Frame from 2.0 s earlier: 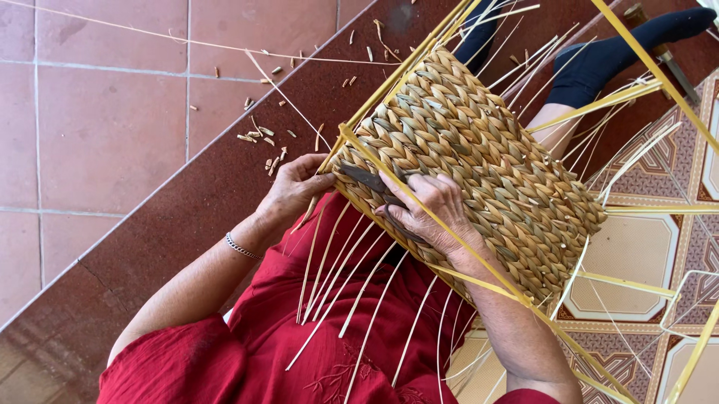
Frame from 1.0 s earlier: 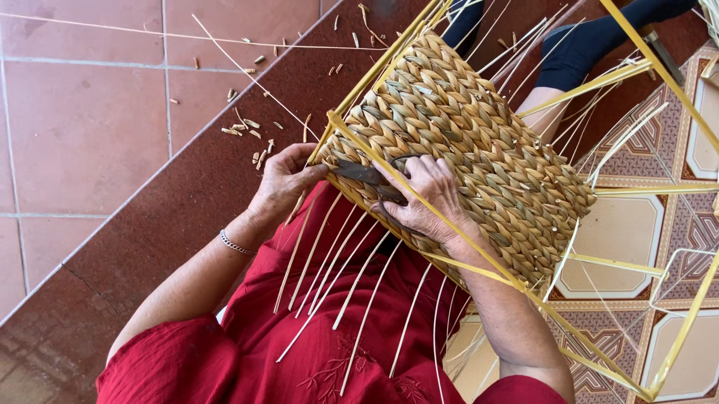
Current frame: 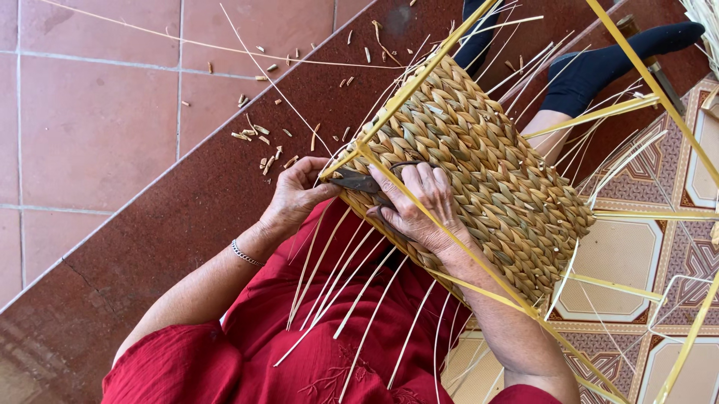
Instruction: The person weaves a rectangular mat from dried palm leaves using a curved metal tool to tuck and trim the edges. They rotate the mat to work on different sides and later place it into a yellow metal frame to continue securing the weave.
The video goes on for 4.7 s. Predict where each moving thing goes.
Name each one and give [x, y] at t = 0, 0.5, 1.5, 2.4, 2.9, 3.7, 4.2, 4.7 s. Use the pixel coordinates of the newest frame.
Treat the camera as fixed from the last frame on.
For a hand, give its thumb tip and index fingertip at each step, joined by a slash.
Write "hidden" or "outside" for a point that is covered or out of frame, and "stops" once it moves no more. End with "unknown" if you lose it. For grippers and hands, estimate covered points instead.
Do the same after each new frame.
woven mat in yellow metal frame: [458, 185] [459, 184] [464, 157] [477, 156] stops
dark metal scissors: [376, 187] [377, 194] [448, 203] [448, 204] [430, 196] [423, 201] [422, 200] [449, 194]
left hand: [336, 185]/[336, 166] [336, 184]/[335, 167] [380, 200]/[379, 189] [374, 187]/[390, 179] [374, 179]/[383, 172] [385, 176]/[381, 175] [380, 179]/[380, 176] [355, 178]/[352, 186]
right hand: [375, 210]/[372, 165] [371, 218]/[377, 170] [438, 227]/[456, 188] [445, 229]/[447, 188] [438, 225]/[434, 179] [409, 225]/[420, 182] [416, 205]/[415, 170] [438, 212]/[454, 176]

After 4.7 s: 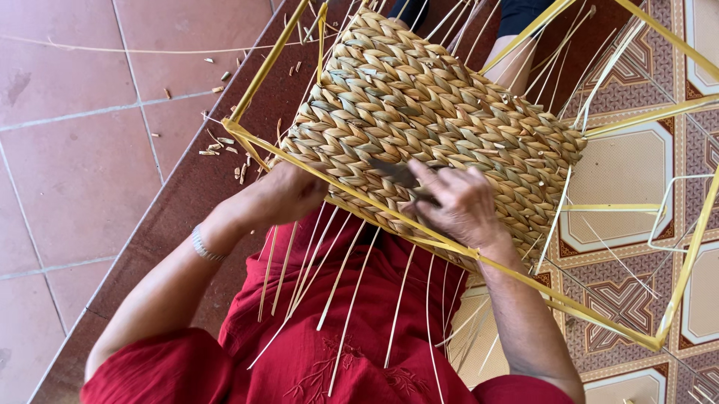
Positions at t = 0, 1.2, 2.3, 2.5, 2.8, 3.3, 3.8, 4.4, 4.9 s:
woven mat in yellow metal frame: [429, 139] [431, 130] [429, 131] [428, 133] [424, 138] [424, 138] [429, 159] [431, 62] [460, 107]
dark metal scissors: [413, 182] [428, 196] [419, 192] [420, 197] [443, 202] [559, 401] [709, 400] [668, 209] outside
left hand: [318, 189]/[317, 197] [361, 178]/[363, 168] [367, 176]/[369, 168] [372, 171]/[369, 165] [326, 206]/[318, 208] [362, 284]/[370, 236] [497, 263]/[488, 276] outside outside
right hand: [408, 202]/[413, 164] [433, 225]/[431, 183] [410, 218]/[418, 177] [408, 221]/[418, 182] [436, 223]/[448, 189] outside/[545, 365] [689, 399]/[700, 373] [674, 208]/[666, 186] outside

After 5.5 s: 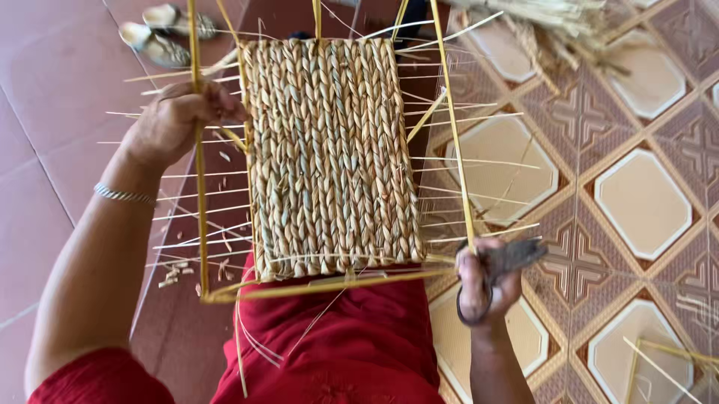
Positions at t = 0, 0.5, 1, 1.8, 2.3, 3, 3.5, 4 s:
woven mat in yellow metal frame: [330, 157] [328, 174] [328, 174] [351, 168] [383, 164] [375, 168] [336, 174] [347, 171]
dark metal scissors: [497, 265] [505, 337] [409, 284] [390, 276] [387, 273] [386, 288] [490, 338] [425, 266]
left hand: [207, 105]/[229, 114] [171, 248]/[183, 247] [305, 327]/[314, 315] [344, 250]/[345, 237] [356, 248]/[355, 243] [338, 224]/[342, 226] [359, 238]/[360, 239] [366, 257]/[366, 254]
right hand: [473, 255]/[484, 238] [481, 337]/[483, 322] [395, 302]/[407, 263] [382, 302]/[390, 262] [375, 297]/[389, 257] [378, 310]/[389, 271] [476, 355]/[479, 317] [431, 279]/[419, 252]

